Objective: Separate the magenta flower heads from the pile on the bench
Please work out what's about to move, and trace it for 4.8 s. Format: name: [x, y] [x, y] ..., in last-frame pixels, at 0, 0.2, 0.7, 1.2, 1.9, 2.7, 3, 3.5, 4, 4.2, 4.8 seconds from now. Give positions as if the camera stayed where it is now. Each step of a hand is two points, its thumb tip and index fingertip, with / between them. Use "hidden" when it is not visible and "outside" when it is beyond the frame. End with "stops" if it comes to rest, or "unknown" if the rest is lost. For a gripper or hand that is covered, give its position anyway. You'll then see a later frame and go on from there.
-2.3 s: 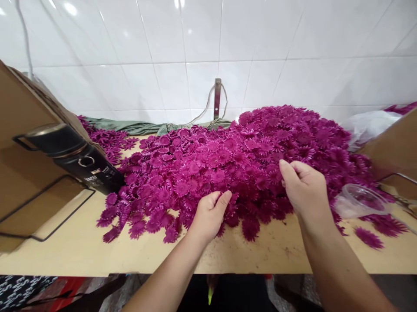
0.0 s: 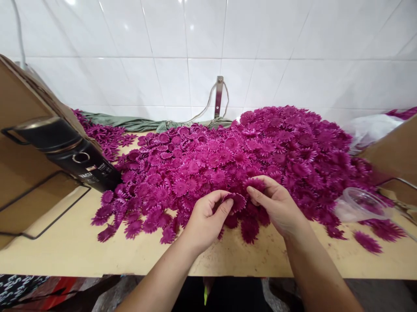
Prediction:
magenta flower head: [236, 202] [237, 203] [244, 201] [234, 193] hidden hidden hidden hidden hidden hidden hidden
left hand: [235, 200]/[236, 203] [234, 201]/[237, 204] [242, 197]/[248, 201] [230, 192]/[236, 193] [229, 186]/[220, 202] [226, 188]/[231, 190] [230, 188]/[223, 199] [230, 197]/[227, 201] [227, 183]/[216, 202] [235, 197]/[229, 203] [226, 186]/[218, 205]
right hand: [246, 187]/[249, 188] [247, 186]/[249, 190] [246, 186]/[250, 203] [260, 171]/[271, 166] [231, 189]/[230, 190] [247, 179]/[237, 171] [224, 196]/[225, 187] [251, 175]/[250, 177] [224, 198]/[223, 195] [234, 190]/[232, 194] [223, 198]/[225, 199]

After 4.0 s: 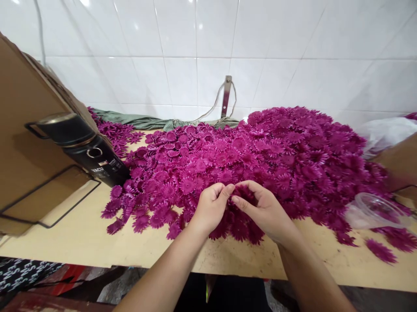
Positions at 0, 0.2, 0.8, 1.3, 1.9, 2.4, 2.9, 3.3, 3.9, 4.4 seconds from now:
magenta flower head: [236, 192] [236, 191] [231, 196] [227, 198] hidden hidden hidden hidden hidden hidden
magenta flower head: hidden hidden hidden hidden hidden [230, 189] [229, 193] [221, 190] [226, 192] [227, 191]
left hand: [234, 182]/[223, 200] [242, 196]/[236, 202] [234, 185]/[225, 204] [232, 196]/[223, 206] [228, 188]/[225, 197] [229, 195]/[231, 185] [230, 201]/[233, 189] [225, 191]/[225, 181] [223, 194]/[226, 179] [237, 194]/[234, 188]
right hand: [231, 197]/[230, 194] [241, 190]/[239, 193] [231, 197]/[232, 198] [263, 173]/[261, 171] [238, 187]/[239, 182] [236, 190]/[238, 190] [227, 195]/[225, 201] [259, 169]/[260, 175] [238, 186]/[238, 184] [232, 180]/[239, 189]

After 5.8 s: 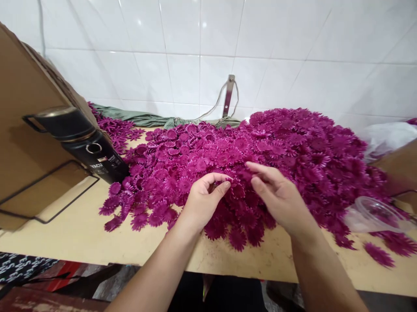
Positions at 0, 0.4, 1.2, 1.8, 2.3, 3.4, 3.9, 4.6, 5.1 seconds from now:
magenta flower head: hidden hidden hidden hidden hidden [231, 180] [229, 192] [224, 189] hidden
left hand: [231, 184]/[231, 181] [223, 182]/[230, 174] [244, 189]/[241, 184] [233, 178]/[235, 187] [228, 175]/[237, 171] [230, 187]/[229, 170] [235, 181]/[232, 177] [233, 184]/[227, 180] [227, 184]/[223, 176]
right hand: [252, 179]/[248, 167] [242, 183]/[240, 189] [239, 183]/[249, 199] [242, 186]/[248, 199] [263, 170]/[270, 155] [252, 179]/[255, 167] [226, 194]/[230, 198] [225, 194]/[226, 190] [252, 178]/[255, 179]

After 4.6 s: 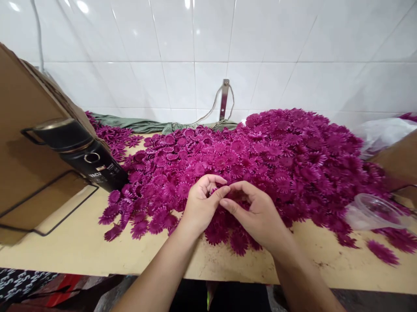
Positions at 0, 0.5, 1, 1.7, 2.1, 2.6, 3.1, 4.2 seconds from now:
magenta flower head: hidden hidden [227, 196] [235, 189] [232, 188] [219, 187] hidden hidden
magenta flower head: hidden hidden hidden hidden hidden hidden [235, 187] [219, 189]
left hand: [230, 187]/[224, 183] [223, 188]/[220, 179] [218, 187]/[216, 197] [234, 193]/[236, 195] [231, 186]/[219, 195] [217, 185]/[211, 186] [230, 188]/[231, 192] [221, 184]/[209, 190]
right hand: [223, 197]/[224, 194] [249, 180]/[252, 181] [252, 182]/[255, 186] [237, 193]/[240, 193] [232, 191]/[236, 191] [250, 183]/[257, 187] [236, 192]/[239, 196] [260, 177]/[268, 180]

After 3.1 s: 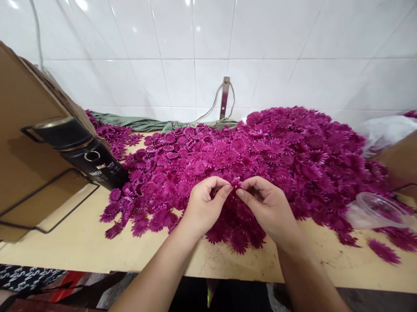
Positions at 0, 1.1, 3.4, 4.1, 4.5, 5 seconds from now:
magenta flower head: [235, 185] [219, 187] hidden hidden hidden hidden
magenta flower head: hidden hidden hidden [214, 181] [231, 174] [256, 164]
left hand: [230, 186]/[232, 191] [221, 182]/[209, 188] [175, 161]/[175, 167] [208, 180]/[205, 197] [205, 177]/[204, 193] [207, 173]/[203, 157]
right hand: [236, 191]/[240, 195] [261, 175]/[269, 179] [236, 191]/[235, 185] [211, 185]/[210, 180] [226, 175]/[225, 183] [258, 167]/[253, 170]

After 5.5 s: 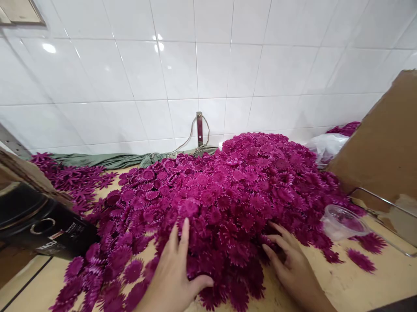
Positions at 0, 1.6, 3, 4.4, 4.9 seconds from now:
bunch of magenta flower heads: [228, 251] [275, 128] hidden hidden hidden
bunch of magenta flower heads: hidden hidden [249, 189] [266, 138] [275, 149]
left hand: [202, 269]/[184, 219] [266, 142]/[262, 134] [237, 200]/[237, 186] [239, 147]/[236, 141] [243, 258]/[240, 237]
right hand: [266, 244]/[262, 242] [290, 130]/[290, 134] [247, 201]/[246, 201] [287, 143]/[290, 139] [247, 235]/[244, 246]

